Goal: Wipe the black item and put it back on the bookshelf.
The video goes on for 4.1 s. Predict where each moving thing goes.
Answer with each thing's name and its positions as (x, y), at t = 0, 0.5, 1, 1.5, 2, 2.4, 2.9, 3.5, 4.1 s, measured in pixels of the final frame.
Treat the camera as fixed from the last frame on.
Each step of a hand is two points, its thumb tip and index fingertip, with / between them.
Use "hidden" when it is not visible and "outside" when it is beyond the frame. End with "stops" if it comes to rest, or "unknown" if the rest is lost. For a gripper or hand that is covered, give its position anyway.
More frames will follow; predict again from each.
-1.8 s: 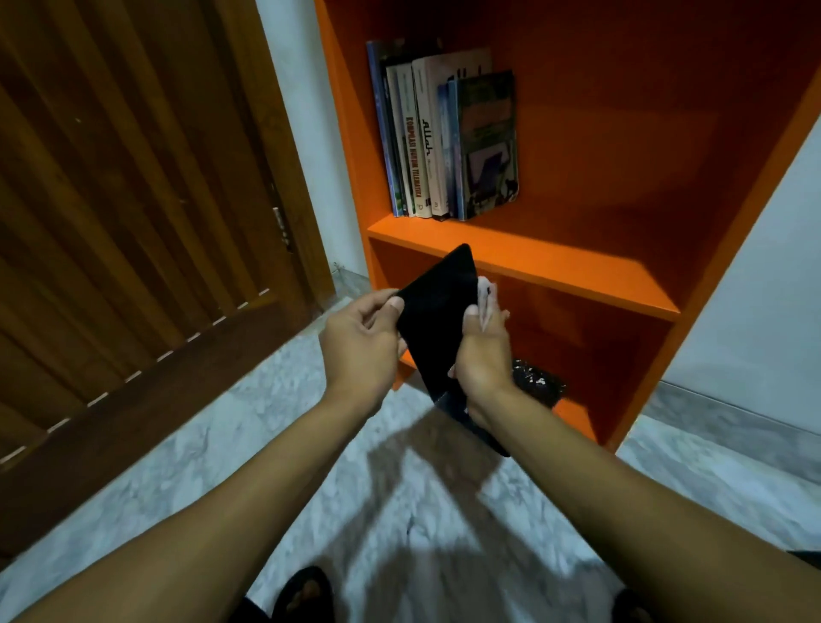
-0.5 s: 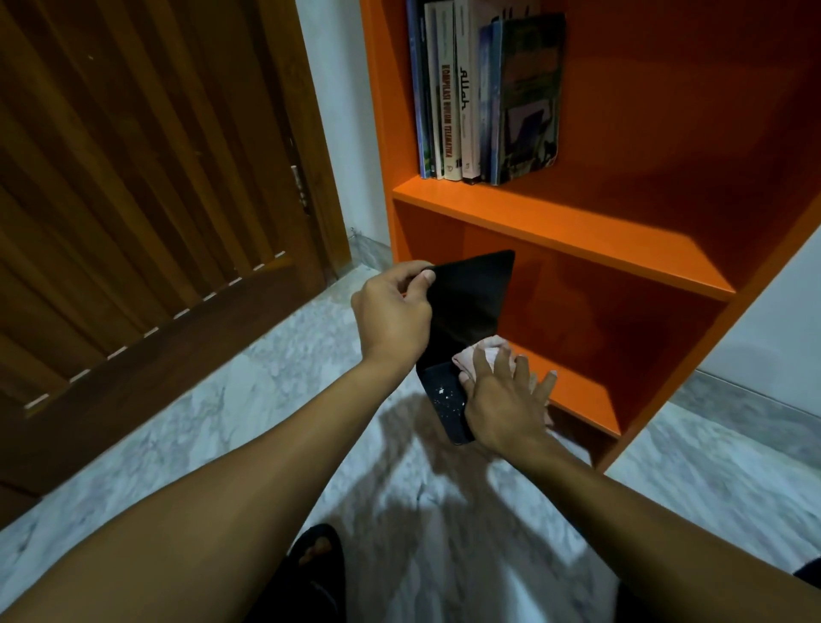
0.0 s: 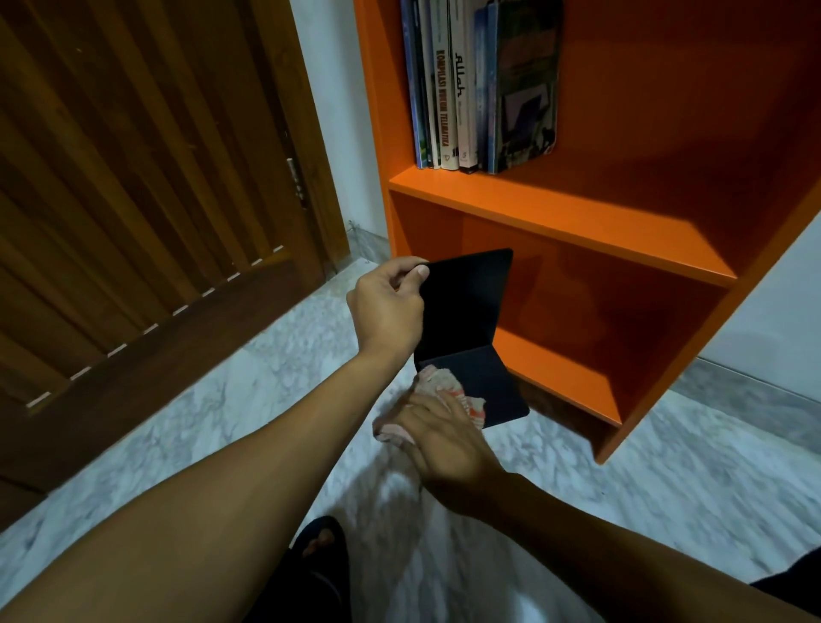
black L-shaped metal bookend: (459, 331) (437, 322) (440, 330) (425, 293) (449, 338) (432, 306) (425, 324) (406, 304) (453, 340)
pale pink patterned rag: (439, 396) (493, 502) (499, 407) (487, 385) (464, 244) (435, 357) (488, 296) (472, 371) (531, 376)
left hand: (419, 265)/(427, 261) (381, 262)/(391, 252) (371, 258)/(355, 243) (379, 269)/(375, 246) (416, 267)/(451, 278) (376, 271)/(404, 274) (357, 247)/(380, 253) (326, 253)/(350, 251) (393, 288)/(413, 279)
right hand: (389, 429)/(383, 429) (470, 436)/(467, 442) (484, 367)/(484, 357) (493, 358)/(494, 359) (460, 247)/(440, 213) (471, 392)/(422, 359) (520, 304)/(483, 287) (494, 387)/(455, 365) (502, 322)/(486, 322)

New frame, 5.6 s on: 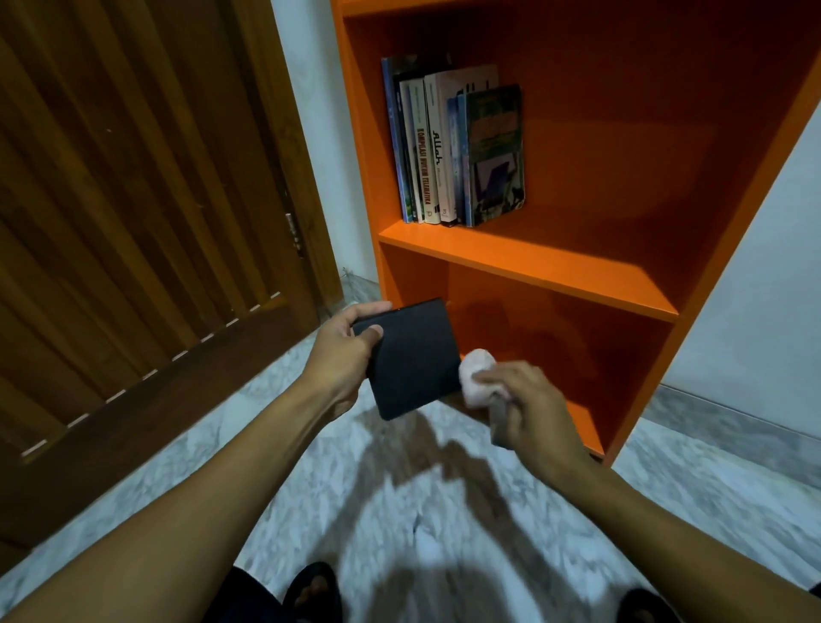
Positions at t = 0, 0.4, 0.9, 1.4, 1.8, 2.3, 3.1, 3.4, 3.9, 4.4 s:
black L-shaped metal bookend: (413, 356) (421, 366) (398, 344) (409, 349) (425, 376) (419, 358) (558, 171) (551, 190) (531, 180) (517, 177)
pale pink patterned rag: (481, 383) (450, 299) (493, 414) (490, 470) (473, 556) (450, 562) stops
left hand: (380, 328)/(391, 309) (400, 325)/(410, 303) (366, 313)/(378, 294) (397, 329)/(418, 318) (424, 381)/(449, 371) (416, 377)/(439, 367) (439, 281)/(494, 261) (420, 197)/(394, 145) (474, 169)/(400, 152) (489, 130)/(398, 123)
right hand: (515, 395)/(475, 379) (471, 361)/(430, 314) (508, 386)/(486, 365) (490, 440)/(480, 436) (476, 533)/(468, 529) (463, 507)/(458, 516) (553, 169)/(563, 128) (570, 139)/(580, 128) (542, 192)/(565, 118) (511, 199)/(539, 177)

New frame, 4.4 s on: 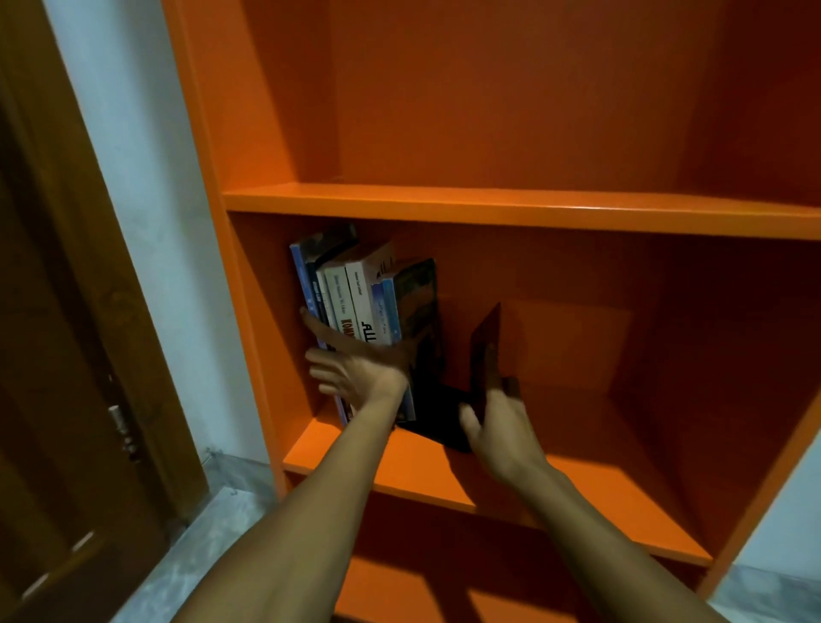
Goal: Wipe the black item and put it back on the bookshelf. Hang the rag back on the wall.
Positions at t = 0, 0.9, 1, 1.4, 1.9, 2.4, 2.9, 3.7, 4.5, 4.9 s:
black L-shaped metal bookend: (475, 383) (408, 342) (409, 345) (404, 340) (399, 350) (399, 350) (399, 350) (399, 350) (399, 350) hidden
left hand: (426, 323)/(304, 314) (385, 366)/(325, 310) (377, 377)/(330, 317) (361, 389)/(331, 319) (296, 500)/(316, 475) outside outside (573, 449)/(584, 465) unknown
right hand: (465, 402)/(486, 368) (399, 392)/(392, 383) (405, 401)/(399, 385) (403, 398)/(401, 389) (359, 603)/(345, 601) outside outside (624, 474)/(587, 490) unknown

